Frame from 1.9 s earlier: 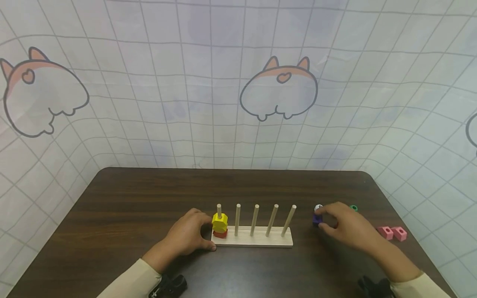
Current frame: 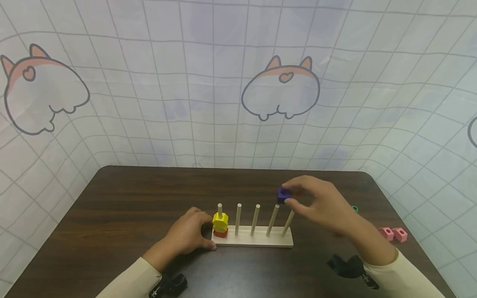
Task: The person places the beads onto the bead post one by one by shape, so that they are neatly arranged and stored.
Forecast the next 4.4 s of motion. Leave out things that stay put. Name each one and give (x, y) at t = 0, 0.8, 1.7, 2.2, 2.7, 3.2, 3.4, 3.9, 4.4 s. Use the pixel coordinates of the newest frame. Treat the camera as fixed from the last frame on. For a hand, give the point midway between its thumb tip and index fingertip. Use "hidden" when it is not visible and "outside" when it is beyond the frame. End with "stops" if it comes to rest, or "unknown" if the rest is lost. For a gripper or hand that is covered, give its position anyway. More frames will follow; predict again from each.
purple cube bead: (283, 195) (260, 199) (241, 202) (239, 204) (239, 210) (238, 220) (237, 224) (237, 231) (237, 232)
right hand: (283, 195) (260, 197) (242, 199) (239, 200) (241, 200) (248, 202) (247, 206) (246, 212) (245, 213)

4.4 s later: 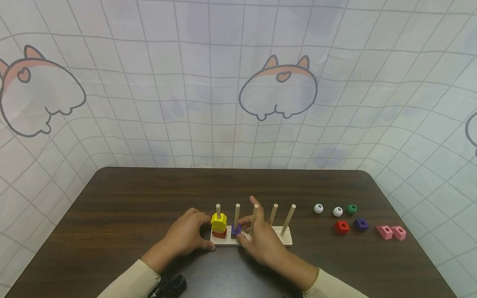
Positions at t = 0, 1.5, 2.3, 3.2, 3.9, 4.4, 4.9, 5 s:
red cube bead: (342, 227) (342, 227) (342, 227) (342, 227) (326, 229) (313, 220) (309, 210) (310, 207)
right hand: (243, 213) (263, 241) (309, 229) (334, 224) (319, 225) (308, 217) (306, 207) (306, 205)

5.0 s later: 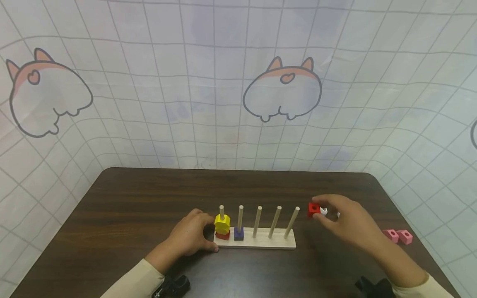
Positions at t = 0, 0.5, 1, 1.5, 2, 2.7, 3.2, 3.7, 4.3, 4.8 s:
red cube bead: (314, 209) (312, 203) (305, 201) (295, 202) (282, 202) (267, 202) (253, 203) (246, 203) (241, 205) (240, 214)
right hand: (310, 207) (309, 200) (302, 199) (293, 200) (281, 200) (266, 201) (252, 202) (245, 201) stops

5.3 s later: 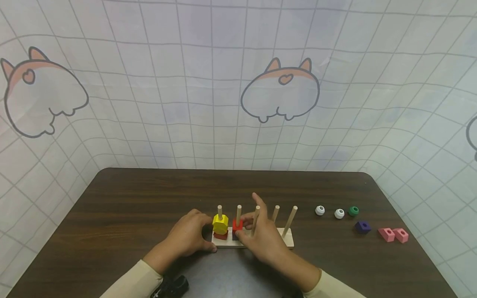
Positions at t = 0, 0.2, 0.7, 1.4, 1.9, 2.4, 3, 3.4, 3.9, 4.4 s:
purple cube bead: (362, 227) (362, 227) (362, 227) (362, 227) (362, 227) (362, 227) (360, 226) (359, 226) (346, 226) (324, 226)
right hand: (245, 209) (244, 211) (247, 224) (291, 237) (321, 224) (341, 220) (350, 223) (351, 222) (339, 224) (319, 223)

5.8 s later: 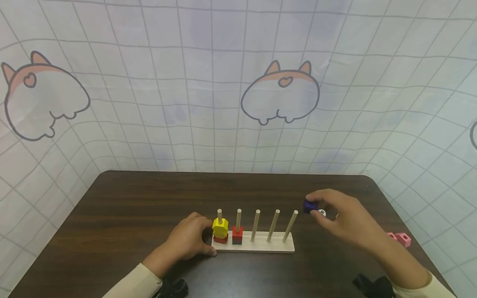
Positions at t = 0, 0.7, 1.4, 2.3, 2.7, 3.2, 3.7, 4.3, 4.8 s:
purple cube bead: (310, 207) (293, 207) (275, 207) (254, 210) (246, 209) (240, 209) (240, 212) (238, 226) (238, 228)
right hand: (307, 205) (290, 206) (272, 207) (251, 208) (243, 207) (238, 207) (237, 204) (248, 206) (246, 214)

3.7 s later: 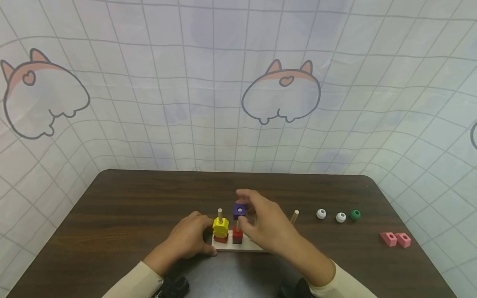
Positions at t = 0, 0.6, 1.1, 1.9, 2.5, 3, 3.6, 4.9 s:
purple cube bead: (240, 212) (238, 225) stops
white round bead: (321, 214) (321, 214) (321, 214) (321, 214) (321, 214) (321, 214) (320, 214) (304, 200)
right hand: (238, 204) (248, 206) (246, 213) (264, 241) (294, 235) (311, 215) (314, 209) (300, 199)

